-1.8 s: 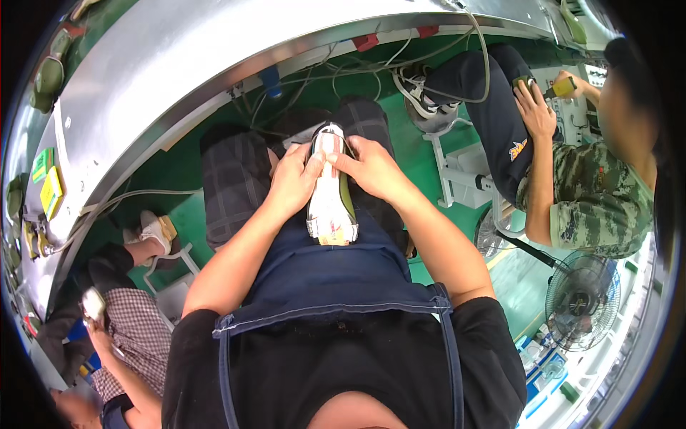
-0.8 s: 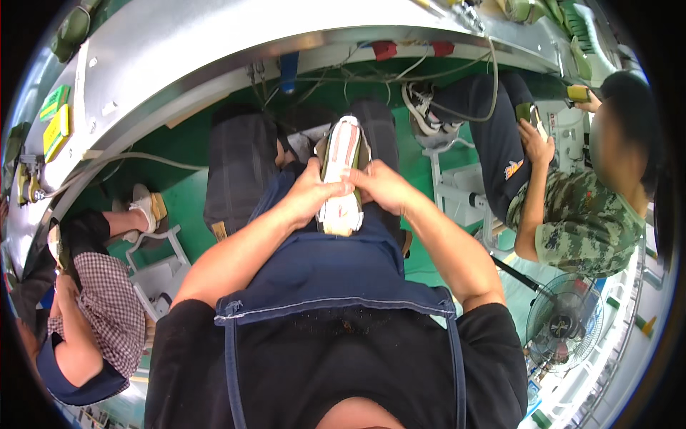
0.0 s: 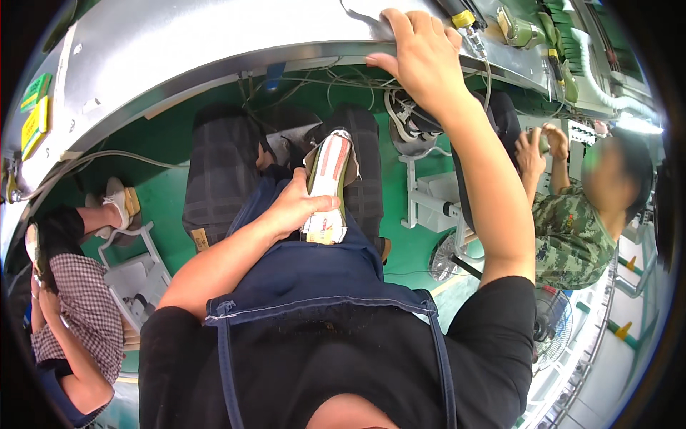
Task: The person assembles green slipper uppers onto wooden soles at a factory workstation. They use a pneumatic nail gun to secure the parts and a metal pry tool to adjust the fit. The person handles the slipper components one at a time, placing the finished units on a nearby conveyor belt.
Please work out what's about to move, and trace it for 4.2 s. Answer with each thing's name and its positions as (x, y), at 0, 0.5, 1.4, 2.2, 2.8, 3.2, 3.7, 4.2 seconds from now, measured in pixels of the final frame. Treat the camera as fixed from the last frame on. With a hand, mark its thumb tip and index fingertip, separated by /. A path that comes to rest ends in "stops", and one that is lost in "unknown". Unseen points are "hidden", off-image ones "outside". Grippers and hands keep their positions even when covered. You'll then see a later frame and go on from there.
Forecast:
green shoe last with glitter band and silver heel strap: (328, 187) (328, 174) (315, 174) (310, 174) (308, 175) stops
yellow-handled metal lasting pliers: (371, 18) (391, 164) (368, 158) (351, 156) (343, 158) (333, 165) (330, 174) (325, 139)
left hand: (337, 198)/(320, 180) (336, 184)/(317, 167) (322, 184)/(305, 166) (321, 184)/(300, 167) (319, 186)/(297, 167) (313, 139)/(303, 172) (318, 154)/(303, 169) (321, 156)/(303, 170)
right hand: (383, 42)/(398, 16) (405, 174)/(404, 163) (377, 166)/(381, 156) (366, 164)/(369, 153) (361, 165)/(360, 153) (365, 176)/(358, 163) (361, 187)/(357, 170) (342, 164)/(325, 118)

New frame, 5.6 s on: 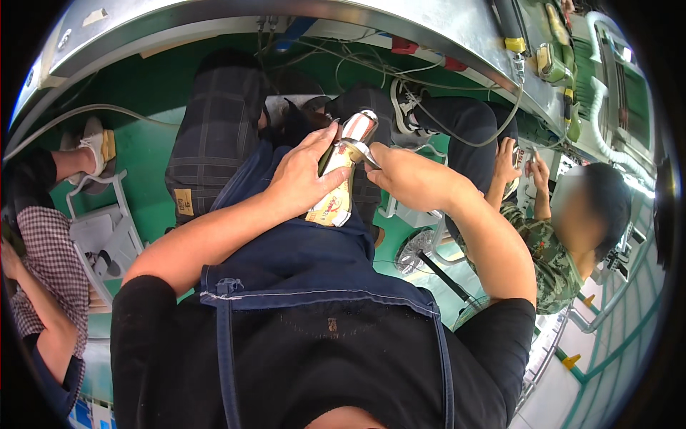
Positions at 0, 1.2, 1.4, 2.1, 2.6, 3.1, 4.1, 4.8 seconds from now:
green shoe last with glitter band and silver heel strap: (341, 169) (343, 168) (341, 165) (337, 165) (338, 163) (336, 157) stops
yellow-handled metal lasting pliers: (364, 154) (366, 159) (365, 159) (370, 163) (394, 93) hidden hidden hidden
yellow and black pneumatic nail gun: (510, 24) (510, 24) (510, 24) (510, 24) (510, 24) outside (409, 162) (431, 121)
left hand: (345, 173)/(333, 123) (345, 172)/(334, 125) (341, 165)/(337, 125) (349, 136)/(353, 120) (346, 139)/(342, 120) (341, 141)/(340, 132) (348, 141)/(342, 128) (351, 164)/(341, 135)
right hand: (370, 174)/(380, 166) (397, 176)/(387, 162) (393, 176)/(389, 164) (401, 187)/(397, 173) (397, 121)/(402, 82) (488, 6)/outside (415, 199)/(413, 180) (433, 162)/(429, 140)

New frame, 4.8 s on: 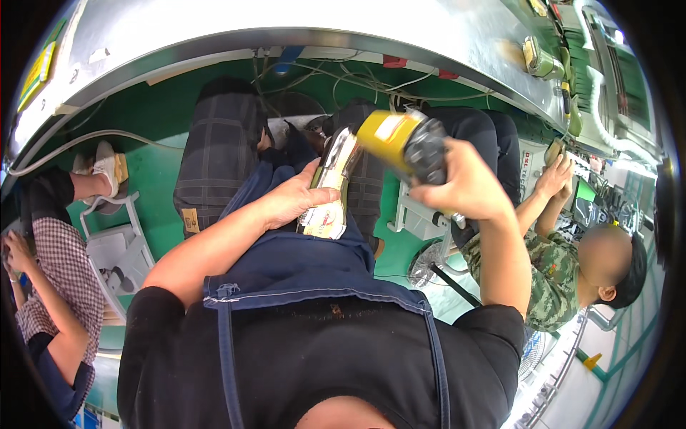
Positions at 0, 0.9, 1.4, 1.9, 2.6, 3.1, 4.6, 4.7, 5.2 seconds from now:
green shoe last with glitter band and silver heel strap: (329, 184) (331, 186) (332, 160) (333, 185) (325, 189) (315, 181) (312, 187) (313, 186) (330, 201)
yellow and black pneumatic nail gun: (413, 148) (502, 37) stops
left hand: (338, 194)/(330, 162) (348, 181)/(342, 171) (341, 214)/(324, 107) (344, 198)/(341, 98) (334, 190)/(337, 114) (316, 167)/(305, 118) (315, 179)/(300, 131) (317, 180)/(300, 130) (334, 192)/(316, 126)
right hand: (417, 191)/(414, 166) outside (362, 223)/(392, 178) (330, 247)/(368, 235) (324, 248)/(351, 240) (326, 229)/(354, 248) (331, 231)/(348, 248) (331, 230)/(348, 247) (328, 258)/(372, 251)

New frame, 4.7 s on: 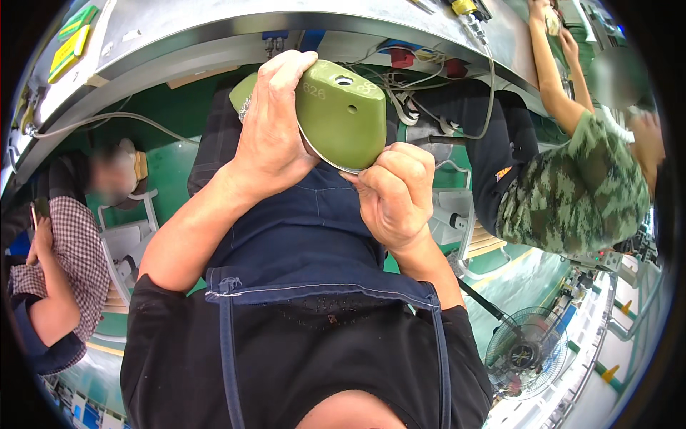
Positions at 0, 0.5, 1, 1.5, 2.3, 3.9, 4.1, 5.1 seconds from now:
green shoe last with glitter band and silver heel strap: (327, 115) (341, 130) (341, 128) (327, 154) (329, 163) (253, 41) outside outside
left hand: (330, 124)/(317, 52) (347, 139)/(329, 59) (341, 168)/(336, 96) (313, 106)/(336, 114) (333, 151)/(330, 115) (259, 61)/outside unknown
right hand: (345, 167)/(361, 171) (342, 190)/(384, 167) (380, 143)/(371, 98) (346, 119)/(333, 87) (330, 147)/(324, 118) (295, 97)/(308, 7) outside (366, 3)/outside

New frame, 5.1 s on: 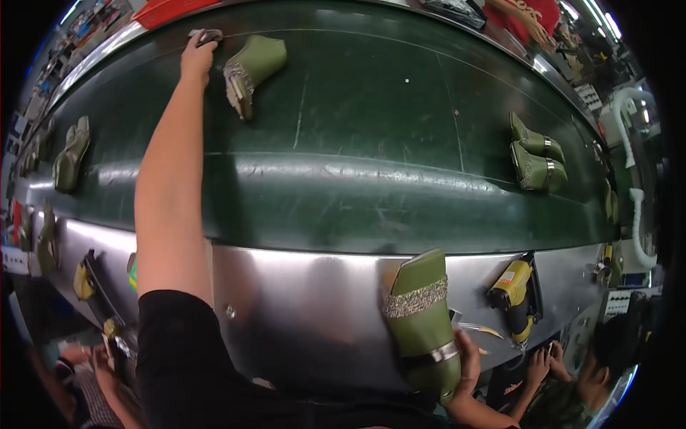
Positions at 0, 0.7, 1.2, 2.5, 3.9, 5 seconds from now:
green shoe last with glitter band and silver heel strap: (424, 322) (421, 326) (424, 333) (347, 332) stops
green shoe last with glitter band: (253, 71) (253, 71) (242, 91) (433, 360) (444, 343) (444, 343)
silver heel strap: (209, 36) (191, 45) (216, 128) outside outside (446, 414)
left hand: (216, 40)/(203, 29) (229, 46)/(227, 41) (217, 91)/(223, 93) (497, 421)/(512, 379) (441, 352)/(451, 328) (425, 346)/(456, 336)
right hand: (450, 367)/(458, 333) (459, 382)/(449, 328) (407, 368)/(454, 323) (416, 379)/(449, 338) (438, 413)/(441, 413) (425, 396)/(462, 385)

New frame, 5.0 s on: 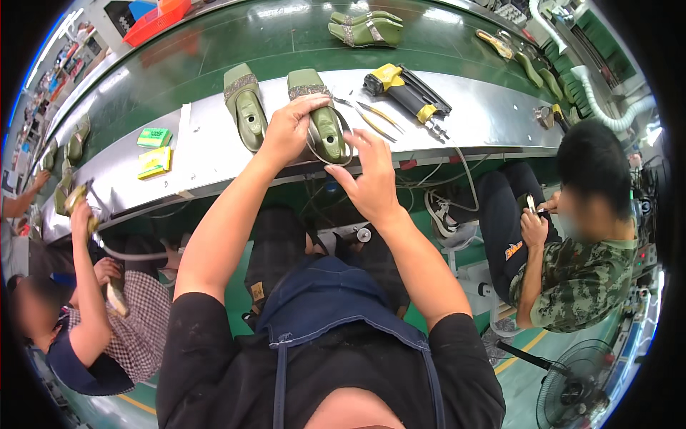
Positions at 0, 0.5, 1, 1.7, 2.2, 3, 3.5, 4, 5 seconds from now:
green shoe last with glitter band: (318, 114) (343, 152) (360, 266) (356, 260) (357, 259) (358, 259) (359, 259) (359, 260) (353, 261)
silver heel strap: (330, 142) (346, 163) (369, 233) (364, 223) (368, 221) (368, 222) (370, 222) (370, 222) (360, 229)
left hand: (307, 114)/(326, 100) (340, 175)/(351, 111) (375, 263)/(370, 250) (352, 222)/(357, 226) (360, 215)/(365, 217) (363, 228)/(365, 216) (366, 220)/(366, 215) (367, 219)/(367, 217) (366, 265)/(356, 243)
right hand: (332, 168)/(350, 133) (360, 162)/(354, 134) (375, 232)/(376, 225) (370, 226)/(369, 225) (374, 224)/(372, 218) (375, 228)/(376, 219) (376, 225)/(375, 221) (376, 223)/(376, 221) (366, 240)/(363, 248)

